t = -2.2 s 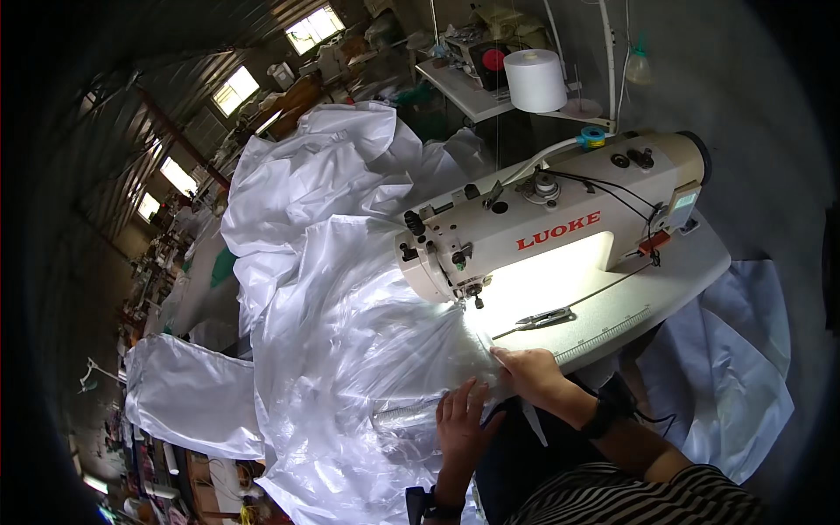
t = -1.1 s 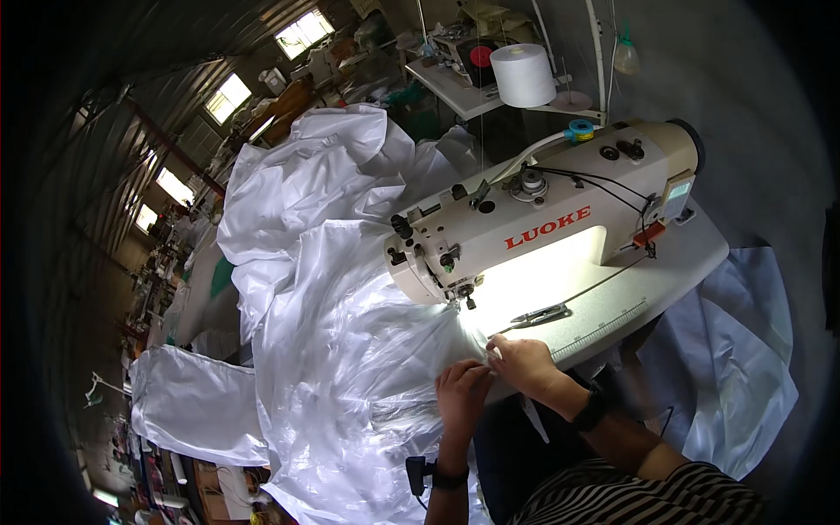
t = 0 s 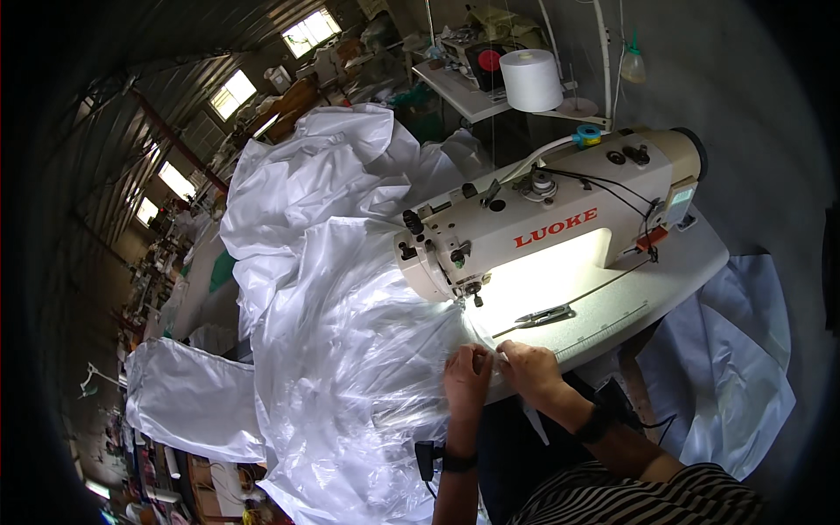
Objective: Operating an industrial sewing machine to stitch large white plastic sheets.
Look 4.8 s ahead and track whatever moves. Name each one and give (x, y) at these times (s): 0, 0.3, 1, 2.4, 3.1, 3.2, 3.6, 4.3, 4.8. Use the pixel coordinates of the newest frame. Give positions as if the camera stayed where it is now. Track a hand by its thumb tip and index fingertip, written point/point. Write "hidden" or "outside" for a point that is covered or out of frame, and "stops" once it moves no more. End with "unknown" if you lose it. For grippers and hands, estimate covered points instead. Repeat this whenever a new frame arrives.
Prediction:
white plastic sheet with clear film liner: (365, 374) (364, 375) (363, 371) (348, 355) (342, 353) (339, 353) stops
left hand: (488, 356)/(480, 354) (494, 361)/(488, 352) (494, 392)/(494, 375) (469, 334)/(462, 336) (451, 318)/(443, 315) (450, 316)/(441, 312) (451, 315)/(440, 306) (454, 309)/(439, 300) (455, 307)/(440, 296)
right hand: (499, 364)/(503, 353) (504, 359)/(510, 359) (508, 384)/(502, 367) (493, 335)/(494, 333) (482, 326)/(483, 324) (483, 323)/(483, 322) (486, 321)/(481, 318) (486, 317)/(485, 318) (486, 314)/(485, 316)

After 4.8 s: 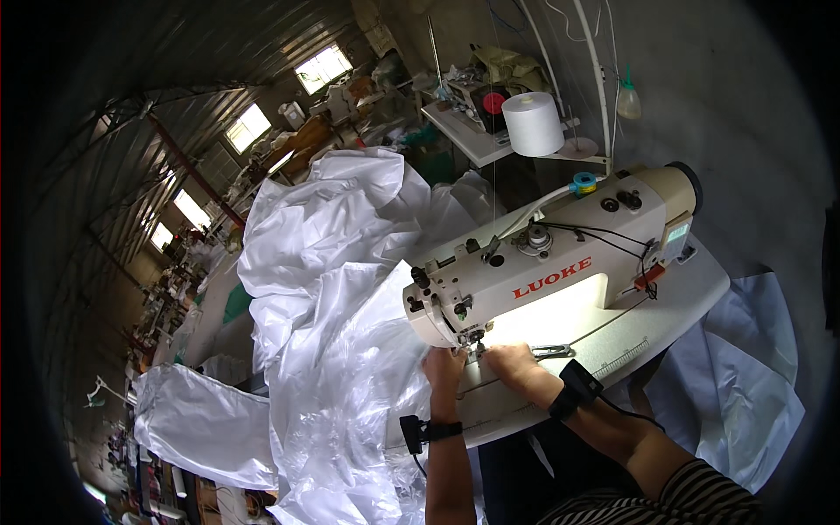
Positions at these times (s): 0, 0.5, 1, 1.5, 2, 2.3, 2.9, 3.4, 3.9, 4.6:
white plastic sheet with clear film liner: (349, 396) (352, 413) (352, 425) (377, 429) (380, 446) (378, 449) (371, 456) (362, 453) (362, 468) (375, 478)
left hand: (463, 350)/(449, 340) (383, 400)/(365, 391) (331, 456)/(323, 446) (385, 394)/(372, 374) (335, 431)/(322, 417) (332, 440)/(318, 426) outside/(525, 489) (336, 503)/(294, 491) (418, 498)/(391, 482) (392, 486)/(384, 474)
right hand: (492, 356)/(491, 358) (496, 401)/(491, 394) (430, 467)/(424, 465) outside (506, 466)/(493, 472) (476, 517)/(470, 512) (468, 501)/(442, 492) (480, 488)/(479, 485) (434, 459)/(443, 450) outside/(488, 520)

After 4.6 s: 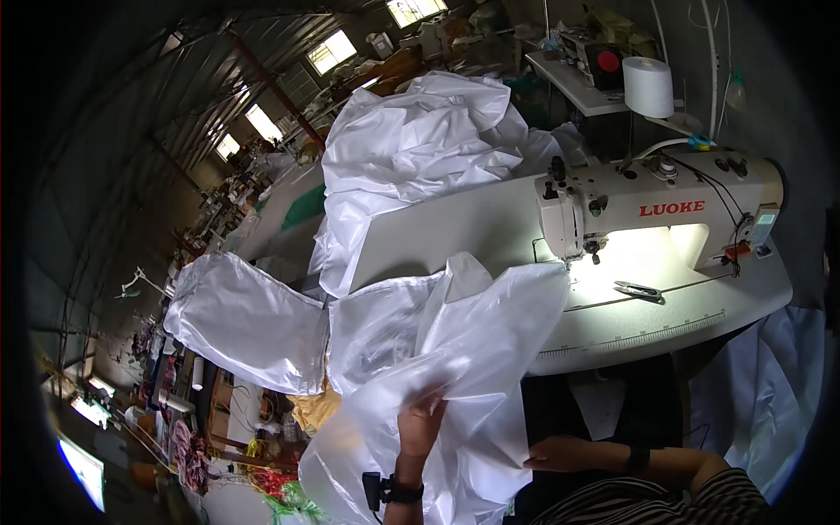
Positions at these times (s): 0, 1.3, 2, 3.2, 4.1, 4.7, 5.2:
white plastic sheet with clear film liner: (430, 391) (476, 369) (465, 367) (477, 365) (465, 345) (459, 353) (469, 360)
left hand: (445, 404)/(441, 389) (340, 340)/(338, 339) (318, 333)/(321, 326) (583, 456)/(583, 451) (514, 359)/(514, 335) (473, 341)/(463, 316) (465, 358)/(451, 329)
right hand: (527, 471)/(528, 467) (561, 470)/(553, 462) (566, 447)/(566, 433) (585, 433)/(589, 395) (569, 327)/(570, 307) (540, 436)/(548, 432) (592, 473)/(581, 479)

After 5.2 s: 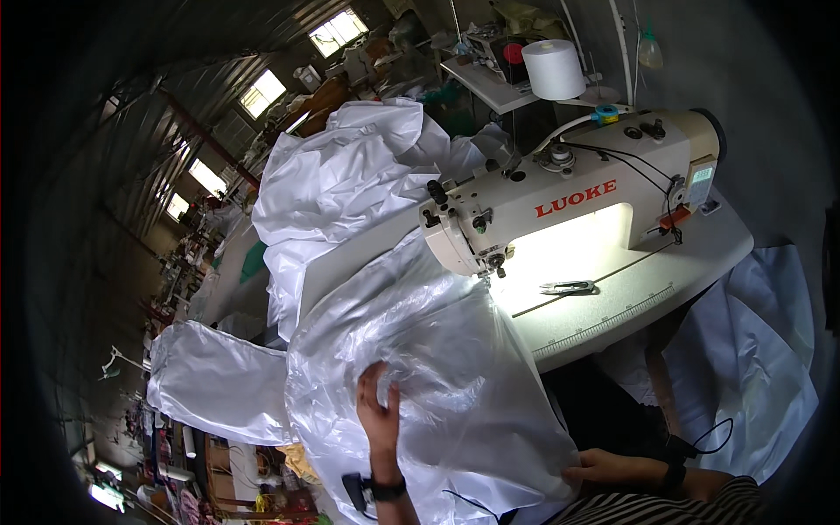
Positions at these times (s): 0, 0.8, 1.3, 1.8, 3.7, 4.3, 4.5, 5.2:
white plastic sheet with clear film liner: (413, 387) (413, 387) (409, 357) (392, 358) (390, 343) (376, 314) (370, 321) (376, 331)
left hand: (404, 388)/(384, 364) (561, 476)/(557, 468) (436, 343)/(420, 319) (408, 303)/(398, 288) (444, 338)/(426, 317) (418, 292)/(403, 279) (416, 299)/(400, 285) (481, 317)/(473, 297)
right hand: (564, 474)/(557, 480) (555, 430)/(545, 398) (543, 413)/(530, 382) (517, 380)/(515, 350) (536, 394)/(526, 365) (515, 332)/(511, 313) (514, 347)/(511, 325) (500, 333)/(497, 307)

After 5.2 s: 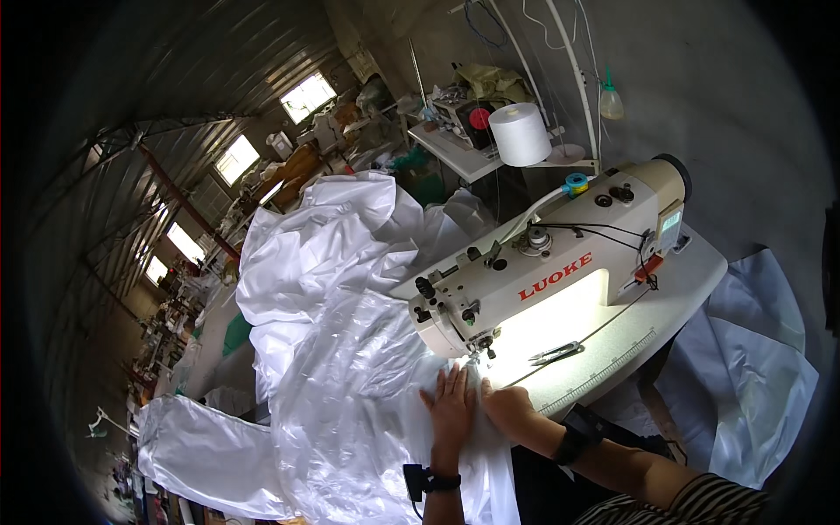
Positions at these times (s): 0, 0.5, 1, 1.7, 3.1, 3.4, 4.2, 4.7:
white plastic sheet with clear film liner: (374, 413) (363, 409) (364, 422) (368, 433) outside outside (141, 509) (218, 498)
metal thread snips: (555, 353) (555, 353) (555, 353) (481, 377) (522, 362) stops
left hand: (473, 390)/(463, 372) (455, 377)/(441, 364) (432, 409)/(419, 394) (439, 427)/(427, 410) unknown
right hand: (494, 402)/(488, 379) (477, 397)/(475, 371) (513, 397)/(510, 381) (488, 388)/(490, 380) (412, 398)/(404, 381) (501, 487)/(487, 479) (538, 513)/(522, 511) (531, 494)/(519, 490)

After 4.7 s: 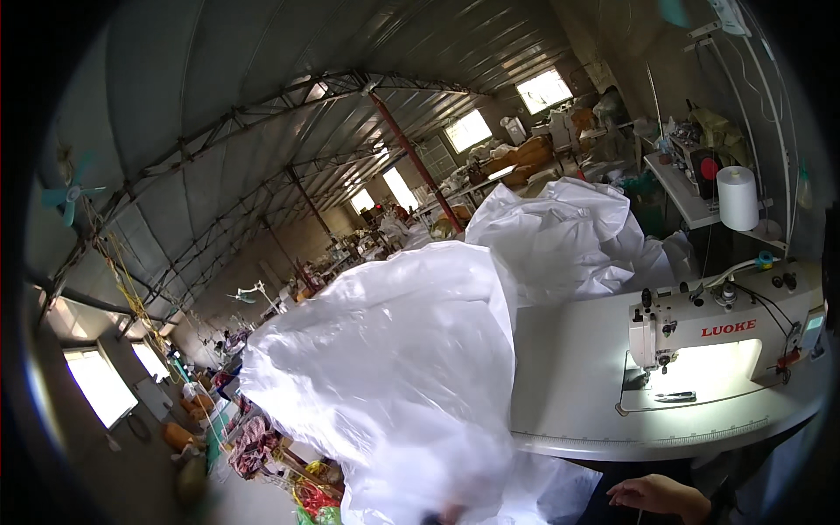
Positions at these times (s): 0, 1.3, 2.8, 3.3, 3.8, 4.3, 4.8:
white plastic sheet with clear film liner: (400, 381) (499, 429) (596, 428) (556, 412) (509, 418) (503, 418) (492, 425)
left hand: (450, 430)/(465, 410) (400, 440)/(423, 412) (600, 357)/(605, 360) (516, 414)/(499, 383) (442, 504)/(434, 502) (494, 498)/(474, 482) outside
right hand: (620, 501)/(613, 495) (575, 442)/(574, 421) (654, 324)/(629, 319) (535, 178)/(540, 182) (566, 85)/(566, 90) (569, 87)/(569, 91) (569, 95)/(571, 96)

